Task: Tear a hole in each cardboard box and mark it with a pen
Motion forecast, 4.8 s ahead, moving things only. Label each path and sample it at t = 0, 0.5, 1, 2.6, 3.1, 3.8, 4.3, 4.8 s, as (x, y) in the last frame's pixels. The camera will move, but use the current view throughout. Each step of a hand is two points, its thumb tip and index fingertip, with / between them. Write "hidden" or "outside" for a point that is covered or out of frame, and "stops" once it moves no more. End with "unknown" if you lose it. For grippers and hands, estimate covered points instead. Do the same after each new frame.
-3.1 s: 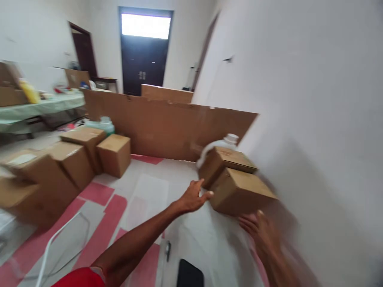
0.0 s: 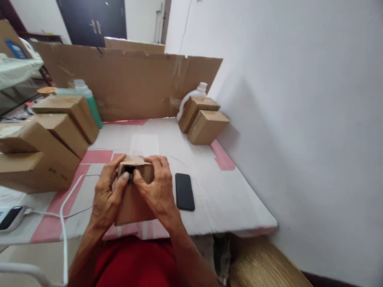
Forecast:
cube-shaped cardboard box with dark corner hole: (135, 191) (133, 186) (131, 185) (129, 188) (129, 190) (129, 194) (151, 179) (121, 193)
pen: hidden hidden (168, 181) (154, 179) (146, 195) stops
black smartphone: (184, 191) (184, 191) (184, 191) (184, 191) (183, 183) (190, 188) (140, 205) (158, 193)
left hand: (127, 171)/(124, 155) (121, 165)/(119, 153) (125, 174)/(118, 152) (124, 178)/(113, 155) unknown
right hand: (137, 170)/(141, 161) (150, 158)/(155, 146) (165, 186)/(167, 188) (158, 185)/(160, 185) (172, 186)/(182, 185) (182, 189)/(181, 185) (151, 189)/(117, 202) (175, 180)/(138, 194)

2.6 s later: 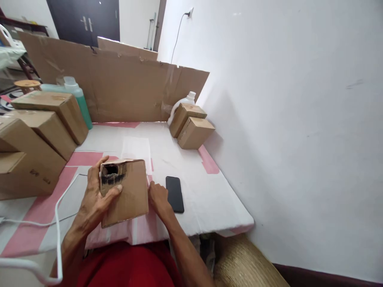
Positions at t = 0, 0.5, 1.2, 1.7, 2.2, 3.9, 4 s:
cube-shaped cardboard box with dark corner hole: (124, 191) (126, 193) (128, 195) (150, 179) (119, 194) (116, 170) (125, 167)
black smartphone: (175, 194) (173, 187) (179, 194) (125, 221) (148, 202) (174, 194) (174, 194)
right hand: (149, 189)/(151, 189) (163, 189)/(173, 188) (174, 192)/(172, 188) (147, 191)/(112, 206) (170, 183)/(134, 197) (125, 183)/(126, 172) (134, 176)/(130, 170)

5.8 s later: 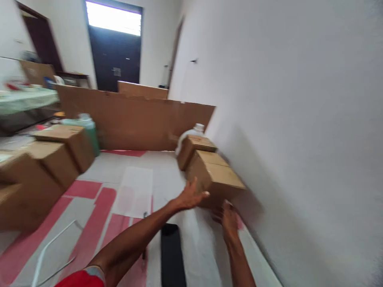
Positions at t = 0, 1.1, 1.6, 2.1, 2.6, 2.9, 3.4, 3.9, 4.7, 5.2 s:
cube-shaped cardboard box with dark corner hole: (218, 182) (209, 180) stops
flat cardboard box with dark ring and printed text: (15, 207) (48, 200) (131, 201) (123, 208) (126, 224) outside outside outside outside outside
pen: (144, 235) (144, 235) (144, 235) (144, 235) (144, 235) (144, 235) (144, 235) (139, 235) (160, 254) (133, 270)
left hand: (207, 193)/(200, 181) outside (109, 233)/(110, 205) (95, 196)/(107, 185) (86, 210)/(99, 200) (83, 266)/(88, 231) (78, 273)/(81, 237) (76, 272)/(84, 245) outside/(88, 239) outside/(89, 240)
right hand: (221, 199)/(215, 203) (46, 209)/(60, 193) (141, 197)/(136, 198) (142, 213)/(123, 217) unknown

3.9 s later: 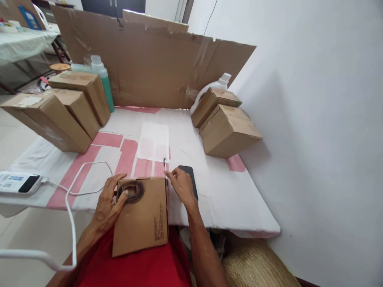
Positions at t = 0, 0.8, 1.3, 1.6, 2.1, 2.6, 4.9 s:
pen: (166, 171) (193, 176) (172, 184) (173, 150) (166, 163) stops
black smartphone: (189, 181) (189, 181) (189, 181) (189, 181) (189, 181) (183, 180) (140, 219)
left hand: (125, 189)/(125, 175) (136, 204)/(129, 171) (137, 204)/(130, 171) (134, 202)/(123, 171) (134, 200)/(121, 170) (136, 198)/(123, 171) unknown
right hand: (165, 172)/(166, 178) (181, 173)/(181, 176) (161, 183)/(158, 188) (168, 159)/(170, 161) (167, 168)/(173, 168) (178, 181)/(187, 181) (154, 203)/(126, 212)

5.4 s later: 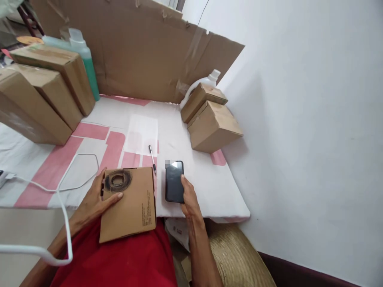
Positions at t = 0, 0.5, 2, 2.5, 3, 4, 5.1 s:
flat cardboard box with dark ring and printed text: (129, 203) (129, 200) (175, 164) (237, 150) (221, 148) stops
long cardboard box with white label: (30, 109) (30, 109) (30, 109) (30, 109) (30, 109) (80, 115) (119, 166)
black smartphone: (159, 187) (174, 180) stops
left hand: (122, 190)/(114, 169) (122, 186)/(116, 170) (156, 189)/(145, 162) (226, 164)/(212, 145) (120, 118)/(97, 106) (90, 146)/(82, 135) (123, 156)/(114, 137)

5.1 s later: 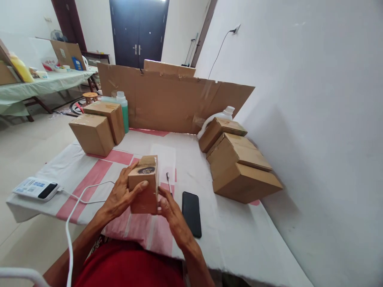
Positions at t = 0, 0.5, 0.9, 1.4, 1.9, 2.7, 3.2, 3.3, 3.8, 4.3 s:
long cardboard box with white label: (144, 185) (138, 177) (120, 185) (127, 221) (153, 230) (152, 217) (136, 224) (133, 226) (127, 224) (139, 218)
pen: (169, 185) (169, 185) (169, 185) (169, 185) (169, 185) (170, 184) (194, 190) (183, 196) (180, 192) (169, 180)
left hand: (144, 180)/(139, 163) (142, 197)/(126, 171) (119, 198)/(125, 168) (123, 199)/(150, 168) (150, 202)/(156, 171) (140, 193)/(144, 180) (148, 212)/(149, 179) (148, 212)/(149, 177) (145, 210)/(146, 179) (139, 200)/(140, 178)
right hand: (163, 197)/(155, 187) (140, 208)/(139, 193) (155, 179)/(157, 168) (139, 183)/(144, 196) (161, 190)/(164, 208) (168, 193)/(174, 194) (178, 185)/(176, 185) (166, 190)/(162, 189) (161, 189)/(160, 193) (168, 192)/(168, 193)

